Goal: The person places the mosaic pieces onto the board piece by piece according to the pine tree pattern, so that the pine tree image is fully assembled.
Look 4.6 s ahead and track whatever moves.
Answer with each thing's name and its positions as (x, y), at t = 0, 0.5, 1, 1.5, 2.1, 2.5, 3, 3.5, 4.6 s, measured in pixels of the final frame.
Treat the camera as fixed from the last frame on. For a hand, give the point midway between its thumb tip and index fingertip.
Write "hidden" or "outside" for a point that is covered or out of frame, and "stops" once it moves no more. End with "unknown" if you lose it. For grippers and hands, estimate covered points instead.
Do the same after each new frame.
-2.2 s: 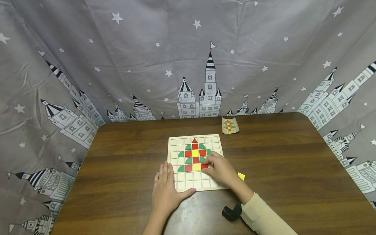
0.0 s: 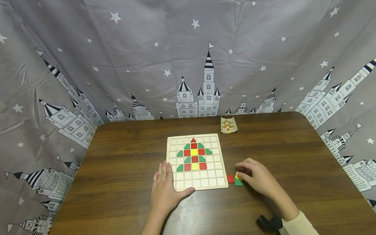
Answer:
green quarter-circle mosaic tile: (239, 182) (238, 182) (238, 181) (239, 184) (239, 186) (233, 174) (213, 164) (210, 165) (210, 165)
right hand: (228, 170) (230, 183) (229, 181) (231, 185) (231, 186) (223, 174) (204, 165) (201, 166) (201, 166)

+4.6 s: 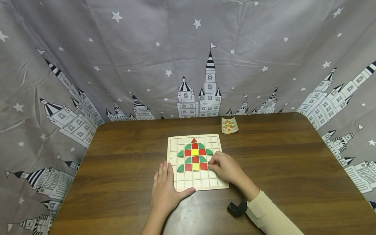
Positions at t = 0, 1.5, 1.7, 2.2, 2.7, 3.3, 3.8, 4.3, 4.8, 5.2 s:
red square mosaic tile: (232, 180) (232, 180) (231, 179) (235, 178) (225, 170) (197, 173) stops
right hand: (202, 166) (223, 173) (221, 178) (225, 179) (213, 170) (187, 175) stops

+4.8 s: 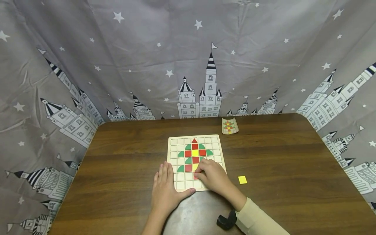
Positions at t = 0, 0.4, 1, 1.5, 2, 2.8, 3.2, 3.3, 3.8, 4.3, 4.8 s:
yellow square mosaic tile: (243, 180) (243, 180) (243, 180) (242, 179) (242, 179) (231, 174) (209, 175) (205, 177) (197, 181) (197, 184) (197, 185)
right hand: (187, 174) (187, 174) (193, 173) (226, 171) (233, 179) (221, 174) (201, 176) (197, 177) (188, 181) stops

